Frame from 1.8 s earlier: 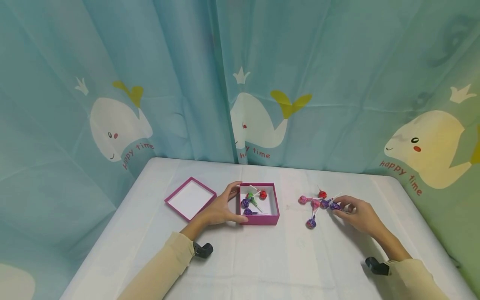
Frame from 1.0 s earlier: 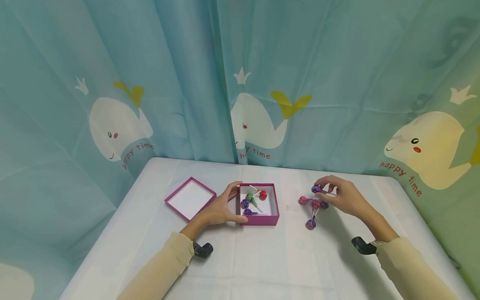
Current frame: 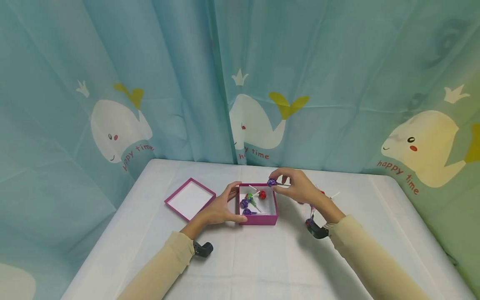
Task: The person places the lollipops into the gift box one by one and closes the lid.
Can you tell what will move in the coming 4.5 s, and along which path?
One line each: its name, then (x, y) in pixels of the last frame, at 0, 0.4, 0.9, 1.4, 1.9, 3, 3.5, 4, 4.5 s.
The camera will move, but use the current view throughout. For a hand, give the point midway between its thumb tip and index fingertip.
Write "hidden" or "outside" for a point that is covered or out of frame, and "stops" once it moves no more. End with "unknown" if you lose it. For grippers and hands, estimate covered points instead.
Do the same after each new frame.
purple lollipop: (271, 182) (257, 187) (250, 195) (249, 198) (250, 205) (255, 208) stops
right hand: (271, 185) (256, 189) (249, 197) (249, 201) (248, 200) (297, 199) (306, 220) (311, 225) (310, 225)

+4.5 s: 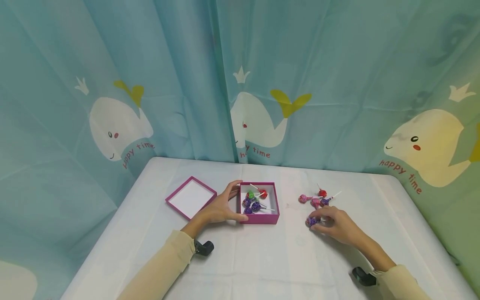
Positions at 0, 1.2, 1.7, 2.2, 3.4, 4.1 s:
purple lollipop: (311, 222) (288, 196) (261, 190) (250, 197) (249, 204) (250, 206)
right hand: (311, 225) (287, 199) (260, 194) (249, 199) (249, 198) (282, 188)

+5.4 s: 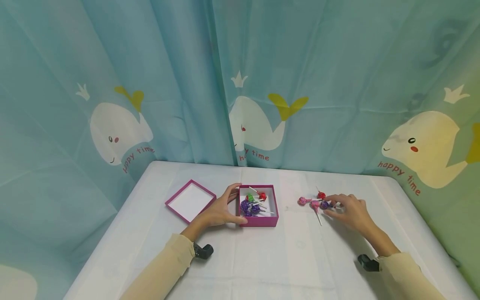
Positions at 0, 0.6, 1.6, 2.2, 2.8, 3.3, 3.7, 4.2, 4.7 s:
purple lollipop: (325, 205) (325, 204) (325, 201) (311, 190) (283, 184) (262, 186) (251, 195) (248, 200) (249, 203)
right hand: (326, 207) (325, 207) (327, 202) (311, 192) (283, 186) (262, 188) (250, 197) (249, 202) (249, 203)

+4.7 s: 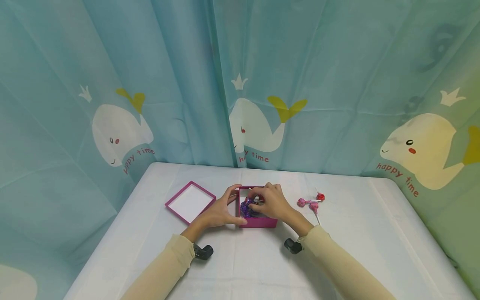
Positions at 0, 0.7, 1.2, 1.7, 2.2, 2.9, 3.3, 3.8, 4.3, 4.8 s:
red lollipop: (320, 197) (320, 197) (320, 197) (320, 197) (320, 197) (319, 197) (323, 196) (317, 194) (301, 192) (277, 193)
right hand: (248, 204) (258, 195) (292, 192) (319, 194) (322, 195) (321, 200) (322, 199) (317, 195) (301, 194) (277, 196)

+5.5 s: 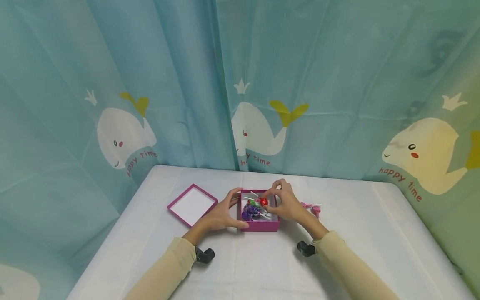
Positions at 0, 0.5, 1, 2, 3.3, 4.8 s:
right hand: (263, 204) (262, 206) (262, 202) (270, 195) (268, 198) (317, 212)

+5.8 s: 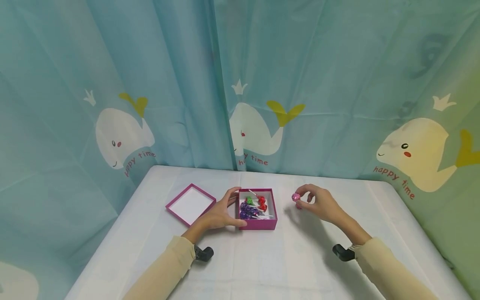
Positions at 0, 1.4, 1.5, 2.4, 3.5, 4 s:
pink lollipop: (296, 197) (250, 200) (249, 200) (243, 199) stops
right hand: (297, 201) (250, 202) (250, 202) (252, 199) (296, 197) (299, 204)

